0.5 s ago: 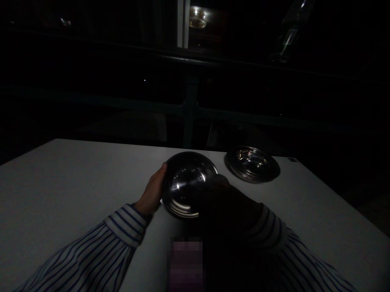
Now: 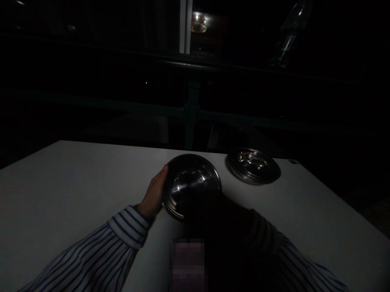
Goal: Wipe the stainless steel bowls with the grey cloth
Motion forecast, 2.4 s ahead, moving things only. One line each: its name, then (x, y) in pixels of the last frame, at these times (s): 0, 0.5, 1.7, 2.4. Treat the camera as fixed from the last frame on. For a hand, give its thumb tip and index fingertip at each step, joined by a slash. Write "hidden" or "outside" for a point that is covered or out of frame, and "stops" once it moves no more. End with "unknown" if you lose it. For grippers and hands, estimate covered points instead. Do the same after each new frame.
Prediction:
stainless steel bowl: (192, 187) (197, 192) (194, 204) (194, 204)
grey cloth: hidden (203, 175) (190, 182) (192, 172)
left hand: (168, 166)/(177, 165) (175, 171)/(185, 170) (180, 173)/(189, 167) (185, 182)/(181, 159)

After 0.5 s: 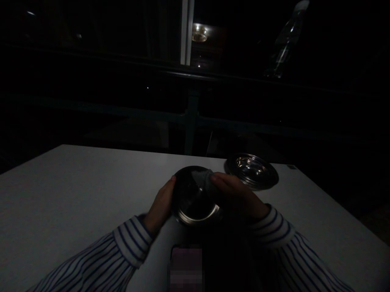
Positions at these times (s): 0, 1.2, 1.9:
stainless steel bowl: (197, 197) (194, 210) (194, 210)
grey cloth: (202, 181) (190, 188) (192, 178)
left hand: (175, 176)/(185, 176) (181, 179)/(189, 173) (185, 188)/(181, 165)
right hand: (211, 177)/(210, 189) (203, 174)/(200, 167) (206, 181)/(211, 155)

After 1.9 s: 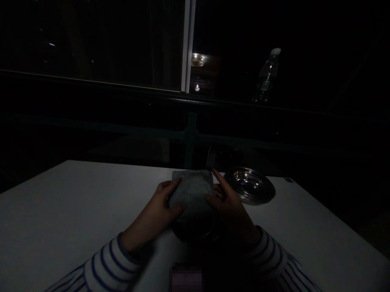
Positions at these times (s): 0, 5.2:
stainless steel bowl: (195, 226) (197, 207)
left hand: (187, 204)/(182, 180) (174, 195)/(179, 193)

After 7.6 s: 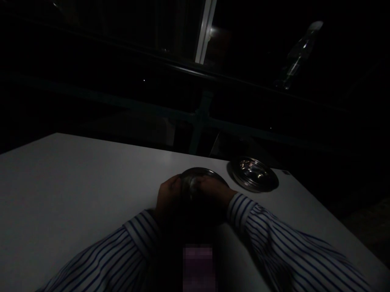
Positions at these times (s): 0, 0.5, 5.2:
right hand: (200, 192)/(192, 189) (197, 189)/(191, 189) (188, 194)/(186, 194)

